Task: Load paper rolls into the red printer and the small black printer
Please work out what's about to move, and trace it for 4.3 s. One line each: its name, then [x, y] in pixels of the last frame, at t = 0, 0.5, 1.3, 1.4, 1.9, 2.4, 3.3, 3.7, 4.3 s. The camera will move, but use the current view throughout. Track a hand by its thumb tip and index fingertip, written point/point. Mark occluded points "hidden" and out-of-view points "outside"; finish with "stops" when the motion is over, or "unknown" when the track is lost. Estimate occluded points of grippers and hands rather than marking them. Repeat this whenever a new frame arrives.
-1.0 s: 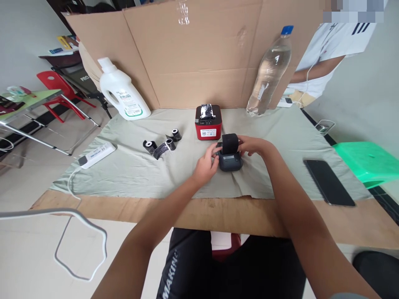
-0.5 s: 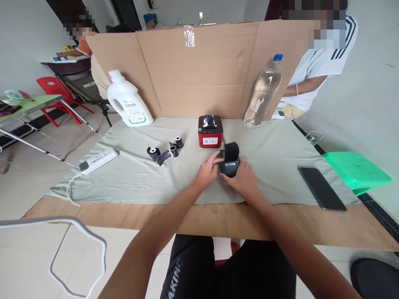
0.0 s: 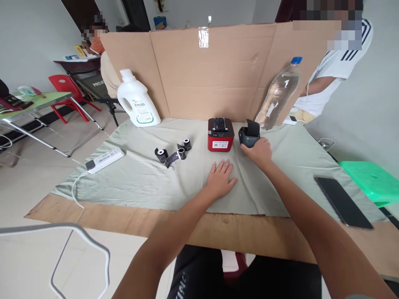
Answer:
red printer with black lid: [220, 135] [221, 135] [224, 162] [224, 162] [223, 163] stops
left hand: [236, 178]/[233, 165] [217, 151]/[210, 138] [207, 181]/[207, 157] [206, 180]/[208, 158] [204, 179]/[212, 165] [202, 177]/[210, 161] [203, 178]/[214, 161] [202, 178]/[213, 161] [206, 177]/[220, 169]
right hand: [242, 147]/[257, 142] [230, 144]/[240, 131] [223, 178]/[237, 154] [222, 178]/[238, 154] [226, 178]/[234, 158] [227, 178]/[234, 158] [238, 161]/[236, 143] [241, 143]/[239, 136] [227, 153]/[220, 153]

